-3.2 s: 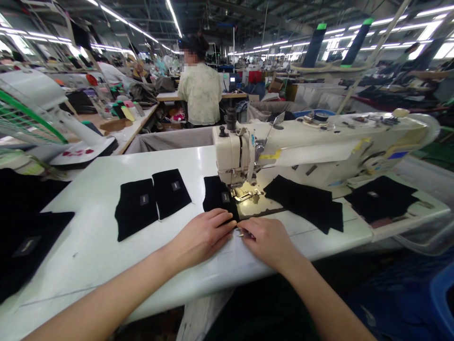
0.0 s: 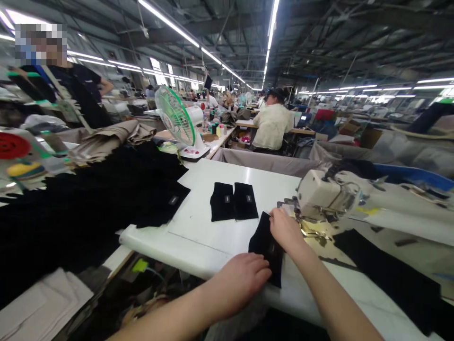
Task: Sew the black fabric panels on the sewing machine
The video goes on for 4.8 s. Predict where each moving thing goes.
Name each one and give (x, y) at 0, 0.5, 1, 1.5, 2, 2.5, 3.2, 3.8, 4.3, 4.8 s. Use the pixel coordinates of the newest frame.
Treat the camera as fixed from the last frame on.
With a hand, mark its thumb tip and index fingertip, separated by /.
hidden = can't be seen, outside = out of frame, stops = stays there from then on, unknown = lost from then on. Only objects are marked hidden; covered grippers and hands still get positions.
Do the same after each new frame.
black fabric panel with label: (267, 246) (243, 202) (244, 190) (225, 203) hidden hidden hidden hidden hidden hidden
stack of black fabric panels: (167, 202) (167, 202) (167, 202) (167, 202) (163, 212) (171, 214) (171, 214) (179, 206) (165, 209) (175, 220)
small metal thread snips: hidden hidden hidden hidden (175, 190) (180, 195) (179, 194) (190, 182) (174, 186) (194, 190)
left hand: (263, 280)/(272, 273) (245, 220)/(245, 222) (243, 211)/(243, 213) (220, 225)/(221, 224) (141, 238)/(150, 228) (139, 245)/(153, 231) (136, 248)/(150, 228) (158, 209)/(156, 191) (149, 216)/(146, 209) (166, 218)/(167, 198)
right hand: (272, 215)/(270, 215) (238, 188)/(241, 184) (241, 181)/(243, 177) (220, 193)/(222, 189) (177, 194)/(180, 194) (178, 199)/(178, 196) (179, 198)/(178, 196) (179, 185)/(184, 184) (168, 189)/(172, 188) (180, 201)/(185, 197)

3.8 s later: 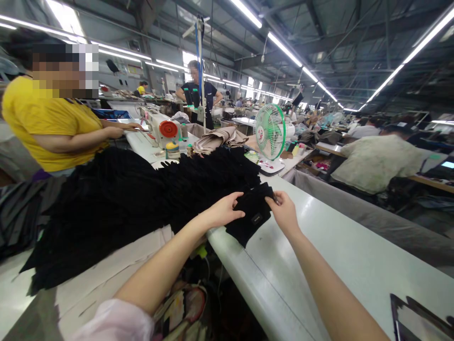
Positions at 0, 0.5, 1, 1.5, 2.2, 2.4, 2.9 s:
stack of black fabric panels: (250, 212) (236, 207) (248, 227) (292, 277) (328, 294) (337, 302) (350, 318)
small metal thread snips: (277, 199) (252, 191) (284, 211) (359, 317) outside outside outside
left hand: (244, 213)/(244, 193) (230, 212)/(228, 203) (254, 229)/(253, 205) (298, 291)/(291, 264) (328, 315)/(323, 287) (339, 326)/(332, 293) (345, 339)/(352, 319)
right hand: (266, 197)/(268, 196) (247, 192)/(249, 192) (268, 217)/(271, 214) (340, 293)/(341, 286) outside outside outside

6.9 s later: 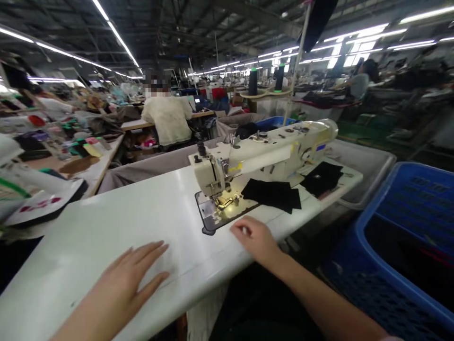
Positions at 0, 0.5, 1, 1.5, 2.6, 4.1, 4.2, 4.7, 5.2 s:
black fabric panel with label: (270, 193) (270, 193) (267, 207) (263, 227) (228, 255) (217, 242) stops
small metal thread snips: hidden (307, 195) hidden hidden (277, 234) (245, 267) (244, 267) (244, 265) (241, 259)
left hand: (163, 266)/(165, 247) (230, 239)/(233, 229) unknown
right hand: (234, 227)/(234, 233) (295, 190)/(296, 195) unknown

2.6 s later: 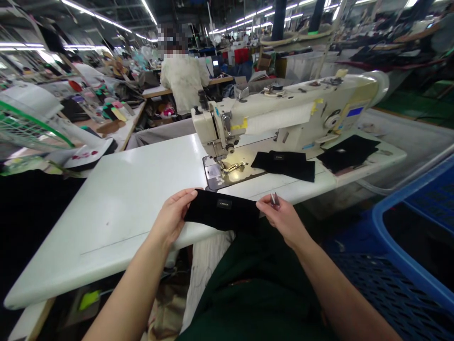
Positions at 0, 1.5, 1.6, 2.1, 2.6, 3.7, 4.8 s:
black fabric panel with label: (223, 210) (216, 201) (216, 200) (216, 200) (216, 198) (212, 186) (209, 173)
small metal thread snips: (275, 200) (238, 224) (238, 224) (237, 223) (236, 218) (240, 222) (233, 199)
left hand: (199, 194)/(200, 193) (216, 170)/(213, 173) (217, 169)/(213, 174) (217, 169)/(213, 173) (216, 167)/(213, 171) (223, 220)/(230, 211) (222, 199)/(227, 192)
right hand: (258, 203)/(261, 208) (244, 216)/(235, 221) (244, 216)/(235, 221) (242, 215)/(235, 220) (243, 214)/(235, 218) (237, 214)/(232, 212) (232, 195)/(229, 195)

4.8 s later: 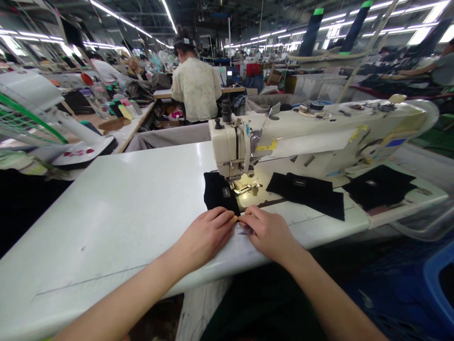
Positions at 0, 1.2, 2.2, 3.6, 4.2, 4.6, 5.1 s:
black fabric panel with label: (220, 194) (212, 173) (204, 171) (177, 183) stops
black fabric panel with label: (309, 190) (307, 191) (293, 204) (222, 238) (227, 233) (225, 229) (224, 229)
small metal thread snips: (246, 230) (328, 211) (335, 220) (282, 246) (268, 264) (259, 265) (257, 261)
left hand: (234, 231)/(240, 221) (226, 197)/(231, 192) (217, 194)/(221, 186) (215, 195)/(214, 198) (226, 191)/(222, 195) stops
right hand: (245, 224)/(241, 223) (321, 205)/(319, 198) (316, 205)/(311, 200) (265, 250)/(269, 255) (258, 258)/(250, 258) (261, 260)/(248, 258) (262, 260)/(248, 258)

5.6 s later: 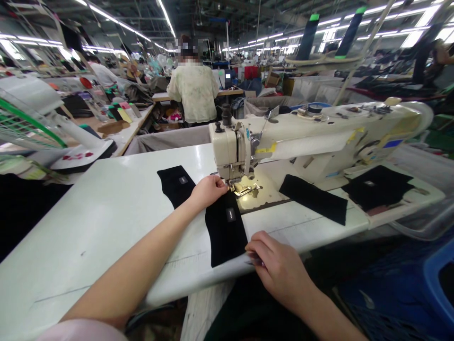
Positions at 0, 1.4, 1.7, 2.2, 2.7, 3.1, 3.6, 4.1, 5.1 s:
black fabric panel with label: (226, 228) (221, 200) (219, 193) (217, 183) (212, 174) (209, 171) (206, 171) (143, 191) (158, 187)
black fabric panel with label: (314, 198) (314, 198) (315, 196) (309, 187) (311, 189) (305, 197) (290, 210) (265, 236) (224, 227)
small metal thread snips: (255, 260) (253, 236) (298, 208) (313, 199) (340, 205) (342, 211) (326, 210) (303, 234) (283, 237)
left hand: (227, 188)/(221, 193) (236, 240)/(245, 230) (234, 230)/(241, 220) (231, 214)/(237, 207) (228, 201)/(233, 197) (227, 197)/(233, 194) (224, 197)/(230, 190) (182, 217)/(188, 205) (214, 193)/(210, 193)
right hand: (258, 257)/(248, 256) (257, 235)/(246, 229) (293, 207)/(292, 202) (308, 196)/(306, 195) (332, 196)/(331, 196) (326, 200)/(326, 202) (308, 201)/(310, 209) (282, 231)/(285, 230) (266, 243)/(265, 235)

